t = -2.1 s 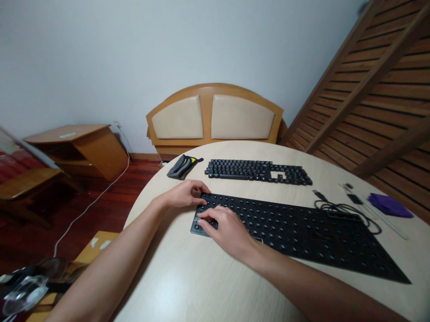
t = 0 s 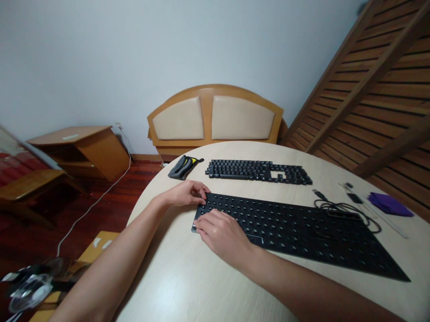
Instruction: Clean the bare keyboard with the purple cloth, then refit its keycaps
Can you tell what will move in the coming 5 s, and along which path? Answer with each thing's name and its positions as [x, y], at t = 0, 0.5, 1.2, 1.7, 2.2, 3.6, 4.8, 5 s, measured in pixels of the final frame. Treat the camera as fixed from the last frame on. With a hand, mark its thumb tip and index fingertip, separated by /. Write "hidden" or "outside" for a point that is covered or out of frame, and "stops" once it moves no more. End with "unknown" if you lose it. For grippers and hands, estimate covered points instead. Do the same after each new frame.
left hand: [206, 203]/[205, 203] [204, 203]/[203, 204] [200, 215]/[207, 200] [193, 227]/[206, 201] [194, 227]/[206, 201] [195, 227]/[207, 199] [206, 182]/[209, 179] [206, 182]/[213, 177]
right hand: [199, 229]/[197, 229] [198, 229]/[198, 230] [198, 229]/[196, 227] [198, 228]/[196, 228] [199, 227]/[196, 230] [200, 228]/[196, 229] [213, 229]/[207, 222] [230, 233]/[224, 220]

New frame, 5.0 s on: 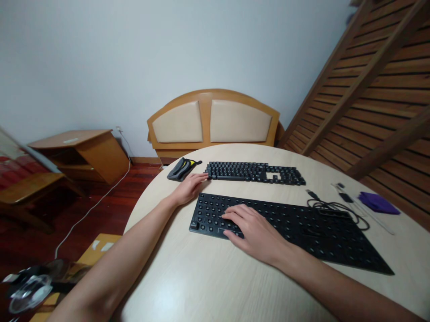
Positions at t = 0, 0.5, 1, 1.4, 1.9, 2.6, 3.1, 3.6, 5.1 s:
black Windows-logo keycap: [209, 178] [209, 177] [206, 181] [201, 187] [205, 192] [199, 194] [201, 198] [206, 201] [215, 215]
left hand: [203, 183]/[210, 178] [206, 186]/[213, 178] [205, 187]/[210, 179] [201, 189]/[204, 185] [207, 196]/[212, 193] [199, 197]/[204, 191] [201, 200]/[206, 197] [205, 203]/[209, 200] [214, 219]/[214, 214]
right hand: [226, 231]/[221, 220] [228, 235]/[222, 221] [228, 235]/[222, 221] [228, 235]/[222, 221] [227, 232]/[222, 221] [228, 224]/[224, 212] [221, 217]/[218, 202] [228, 195]/[228, 203] [217, 218]/[216, 214]

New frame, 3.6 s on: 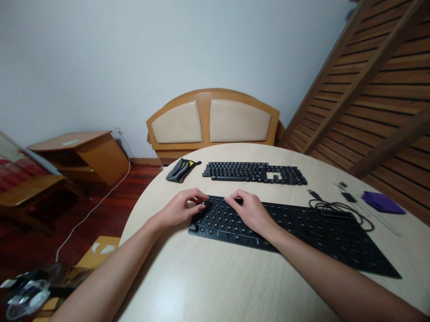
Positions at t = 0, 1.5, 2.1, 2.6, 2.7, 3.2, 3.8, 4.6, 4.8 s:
black Windows-logo keycap: [206, 203] [214, 217] [202, 221] [200, 225] [200, 225] [200, 225] [202, 228] stops
left hand: [204, 205]/[209, 202] [213, 221]/[214, 216] [201, 225]/[208, 222] [199, 229]/[205, 226] [200, 230]/[205, 226] [200, 232]/[206, 227] stops
right hand: [227, 196]/[228, 204] [217, 221]/[216, 216] [214, 234]/[210, 218] stops

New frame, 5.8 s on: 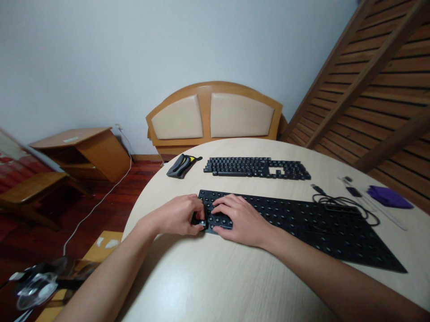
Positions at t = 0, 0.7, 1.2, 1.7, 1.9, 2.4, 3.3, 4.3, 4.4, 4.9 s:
right hand: [215, 228]/[212, 215] [214, 229]/[212, 215] [214, 230]/[212, 215] [215, 230]/[212, 215] [211, 230]/[209, 218] [204, 229]/[204, 221] stops

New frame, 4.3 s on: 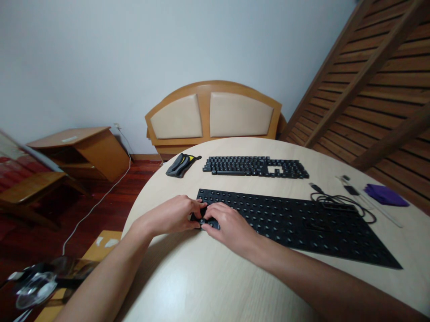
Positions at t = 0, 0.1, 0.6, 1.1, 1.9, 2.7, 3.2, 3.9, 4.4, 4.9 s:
black Alt keycap: [214, 173] [214, 173] [214, 173] [214, 173] [214, 173] [211, 171] [210, 172] [217, 184] [226, 194] [226, 197]
left hand: [199, 225]/[203, 223] [199, 225]/[203, 224] [199, 225]/[204, 225] [199, 216]/[202, 216] [206, 223]/[213, 197] [203, 222]/[212, 199] [203, 222]/[212, 199] [209, 199]/[210, 190] [226, 197]/[226, 192] [225, 204]/[225, 196]
right hand: [204, 227]/[204, 222] [203, 227]/[204, 222] [204, 227]/[203, 222] [204, 227]/[203, 223] [217, 181]/[216, 178] [212, 171]/[211, 172] [211, 171]/[208, 172] [214, 189]/[213, 181] [228, 199]/[225, 191] [227, 202]/[224, 194]

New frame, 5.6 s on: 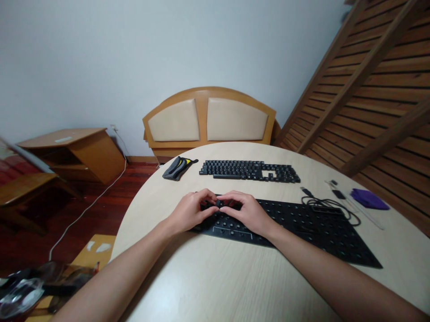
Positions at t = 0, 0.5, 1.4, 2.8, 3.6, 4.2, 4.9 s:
black Alt keycap: [219, 204] [219, 206] [214, 214] [205, 226] [205, 224] [206, 219] [205, 228]
left hand: [218, 208]/[216, 203] [218, 211]/[218, 207] [201, 222]/[211, 199] [201, 225]/[211, 202] [202, 229]/[212, 201] [204, 220]/[212, 202] [203, 224]/[211, 203]
right hand: [220, 209]/[215, 201] [220, 210]/[217, 205] [217, 216]/[210, 211] [207, 228]/[204, 223] [207, 228]/[205, 222] [209, 220]/[207, 218] [208, 231]/[205, 228]

